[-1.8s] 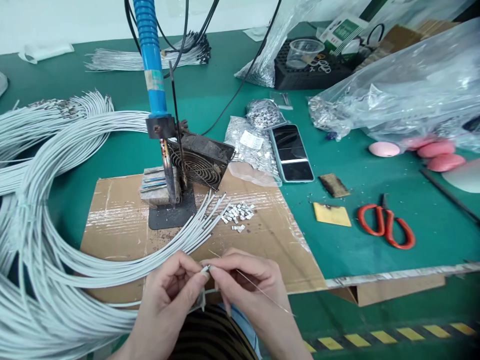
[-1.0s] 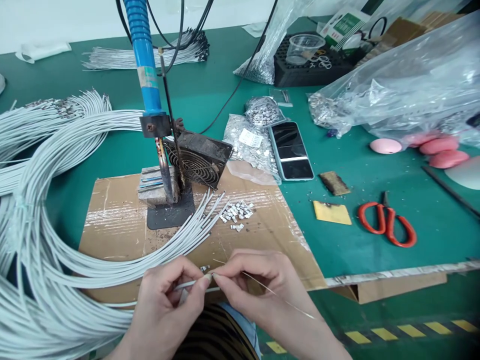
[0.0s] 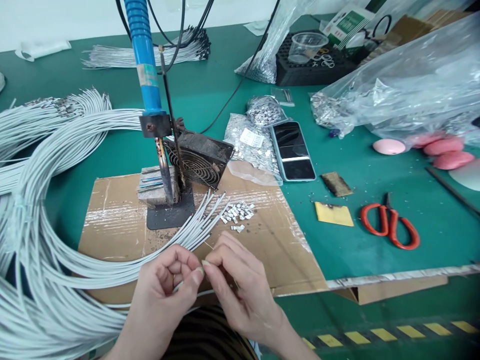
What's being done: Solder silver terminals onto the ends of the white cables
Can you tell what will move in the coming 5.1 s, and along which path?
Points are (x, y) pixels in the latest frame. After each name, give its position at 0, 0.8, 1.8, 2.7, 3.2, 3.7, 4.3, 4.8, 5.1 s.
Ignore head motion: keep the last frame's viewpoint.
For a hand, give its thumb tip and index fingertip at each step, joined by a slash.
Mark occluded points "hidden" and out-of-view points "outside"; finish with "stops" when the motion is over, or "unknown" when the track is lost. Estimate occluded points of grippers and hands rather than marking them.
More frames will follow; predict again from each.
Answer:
thin solder wire: (239, 285) (282, 269) (266, 282) (234, 274) (250, 264) (239, 274) (231, 292) (254, 271) (249, 271)
white cable: (126, 305) (159, 271) (161, 263) (171, 273) (163, 268) (164, 266) (166, 269) stops
small silver terminal: hidden (242, 234) (233, 229) (192, 259) (212, 247) (198, 258) (197, 255) (209, 247) (198, 252)
left hand: (209, 266)/(198, 276) (194, 243)/(184, 251) (192, 241)/(182, 249) (191, 250)/(187, 256) (194, 249)/(184, 257) (194, 248)/(185, 256) (203, 250)/(186, 259) (198, 255)/(187, 260) (200, 255)/(191, 262)
right hand: (208, 262)/(210, 287) (243, 233)/(243, 235) (238, 233)/(233, 232) (192, 247)/(185, 254) (212, 240)/(208, 241) (198, 253)/(192, 248) (207, 260)/(195, 251) (211, 244)/(208, 242) (201, 246)/(195, 241)

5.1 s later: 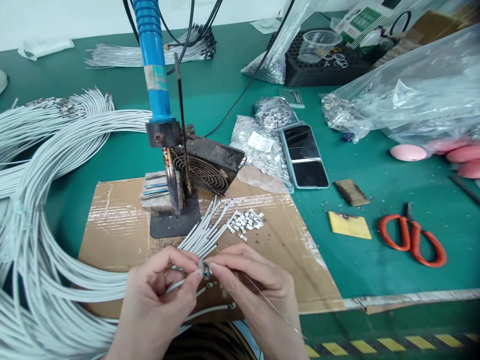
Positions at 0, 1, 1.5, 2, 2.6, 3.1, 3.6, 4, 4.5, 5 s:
thin solder wire: (265, 298) (254, 286) (228, 268) (226, 258) stops
white cable: (174, 287) (161, 258) (152, 244) (154, 239) stops
small silver terminal: (207, 271) (193, 242) (182, 226) (181, 221) stops
left hand: (209, 274)/(199, 282) (190, 247)/(183, 252) (181, 229)/(173, 236) (173, 220)/(171, 229) (178, 220)/(170, 227) (175, 223)/(169, 228) stops
right hand: (210, 264)/(204, 259) (227, 244)/(225, 269) (200, 234)/(201, 248) (197, 226)/(200, 241) (198, 225)/(200, 241) (196, 225)/(197, 240) (196, 225)/(196, 239) (195, 225)/(195, 239) stops

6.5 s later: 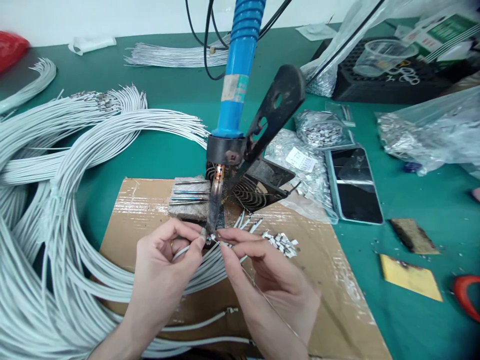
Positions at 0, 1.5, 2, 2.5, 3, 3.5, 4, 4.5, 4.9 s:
thin solder wire: (266, 300) (268, 309) (413, 313) (362, 347) (341, 355) outside outside outside outside
white cable: (180, 253) (186, 265) outside outside stops
white cable: hidden hidden hidden (196, 307) (150, 329) (146, 330) (145, 329) (142, 334) (144, 336)
small silver terminal: (212, 238) (214, 245) (237, 292) (264, 347) (264, 347) hidden hidden hidden hidden
small silver terminal: hidden hidden hidden (298, 295) (278, 307) (249, 324) (253, 325) (259, 335) (251, 343)
left hand: (207, 239)/(202, 244) (210, 247)/(205, 253) outside (180, 311)/(191, 310) (244, 338)/(234, 359) (241, 301)/(223, 319) (235, 304)/(223, 321) (231, 308)/(216, 331) (240, 320)/(219, 341)
right hand: (226, 247)/(226, 260) (231, 252)/(232, 262) outside/(376, 280) (304, 275)/(288, 272) (275, 280)/(270, 280) (238, 307)/(233, 300) (248, 312)/(230, 307) (252, 315)/(239, 300) (260, 334)/(234, 326)

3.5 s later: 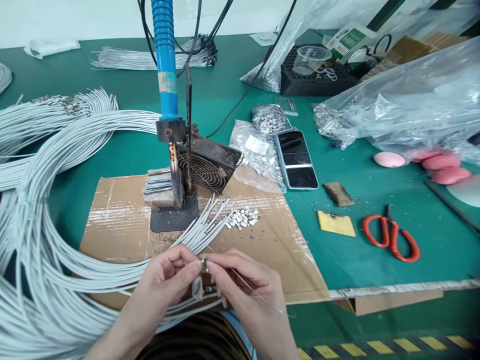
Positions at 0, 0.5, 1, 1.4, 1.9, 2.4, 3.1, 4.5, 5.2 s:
red-handled scissors: (390, 232) (390, 232) (390, 232) (390, 232) (390, 232) (390, 232) (390, 232) (392, 234) (241, 316)
thin solder wire: (251, 287) (250, 299) (259, 295) (262, 319) (280, 278) (250, 288) (256, 290) hidden (274, 346)
white cable: (126, 293) (126, 297) (124, 300) (126, 301) (120, 299) (123, 297) (125, 299) (122, 303) (118, 306)
small silver terminal: (207, 266) (211, 268) (215, 273) (210, 281) (238, 263) (204, 274) (210, 285) (225, 245) (225, 245)
left hand: (205, 256)/(196, 277) (205, 263)/(197, 281) (201, 266)/(191, 290) (207, 272)/(194, 296) (202, 266)/(191, 288) (201, 261)/(189, 281) (208, 272)/(193, 289) (206, 265)/(203, 282) (210, 286)/(200, 301)
right hand: (206, 264)/(200, 258) (214, 266)/(200, 265) (217, 268)/(206, 258) (223, 280)/(203, 279) (234, 257)/(225, 255) (202, 268)/(195, 264) (200, 283)/(203, 287) (384, 233)/(402, 248) (229, 291)/(253, 330)

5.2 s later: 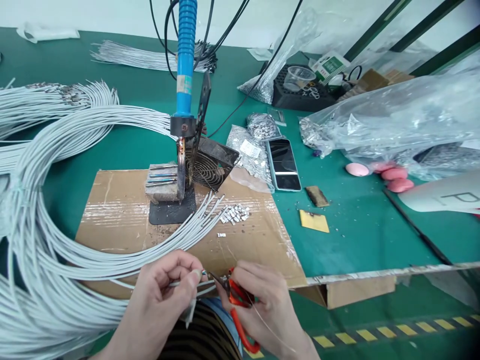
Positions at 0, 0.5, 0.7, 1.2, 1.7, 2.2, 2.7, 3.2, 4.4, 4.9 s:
red-handled scissors: (234, 299) (232, 298) (233, 298) (233, 299) (299, 274) (230, 289) (229, 289) (231, 291) (298, 277) (229, 288)
thin solder wire: (263, 320) (258, 318) (257, 317) (257, 317) (254, 313) (251, 309) (251, 310) (251, 311) hidden (253, 309)
left hand: (212, 266)/(200, 283) (211, 268)/(199, 284) (211, 269)/(198, 286) (208, 269)/(200, 289) (199, 261)/(194, 278) (207, 258)/(200, 278) (206, 258)/(200, 280) (213, 264)/(199, 283) (190, 256)/(186, 272) (207, 253)/(197, 270)
right hand: (224, 277)/(246, 308) (224, 280)/(242, 308) (228, 281)/(243, 309) (230, 282)/(243, 310) (268, 248)/(277, 282) (223, 272)/(239, 299) (221, 268)/(236, 300) (223, 271)/(236, 301) (264, 251)/(270, 289) (219, 276)/(238, 297)

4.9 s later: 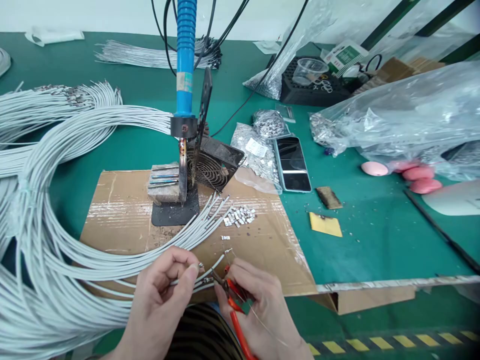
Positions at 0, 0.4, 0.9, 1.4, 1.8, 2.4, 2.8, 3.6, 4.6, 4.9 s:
red-handled scissors: (231, 298) (230, 298) (228, 295) (229, 297) (236, 294) (233, 299) (231, 299) (228, 287) (223, 294) (223, 293)
thin solder wire: (257, 318) (259, 318) (259, 317) (258, 314) (266, 312) (262, 314) (257, 315) (252, 308) (245, 312) (244, 311)
left hand: (208, 259)/(199, 275) (208, 265)/(202, 275) (205, 268)/(205, 276) (209, 267)/(206, 277) (199, 259)/(198, 277) (200, 264)/(199, 286) (202, 269)/(199, 289) (190, 253)/(190, 271) (190, 260)/(193, 282) (192, 261)/(193, 281)
right hand: (222, 281)/(242, 304) (220, 286)/(237, 303) (213, 284)/(236, 303) (224, 289)/(243, 307) (228, 279)/(247, 296) (230, 286)/(251, 301) (228, 286)/(247, 306) (218, 273)/(238, 298) (217, 275)/(235, 305) (218, 271)/(231, 302)

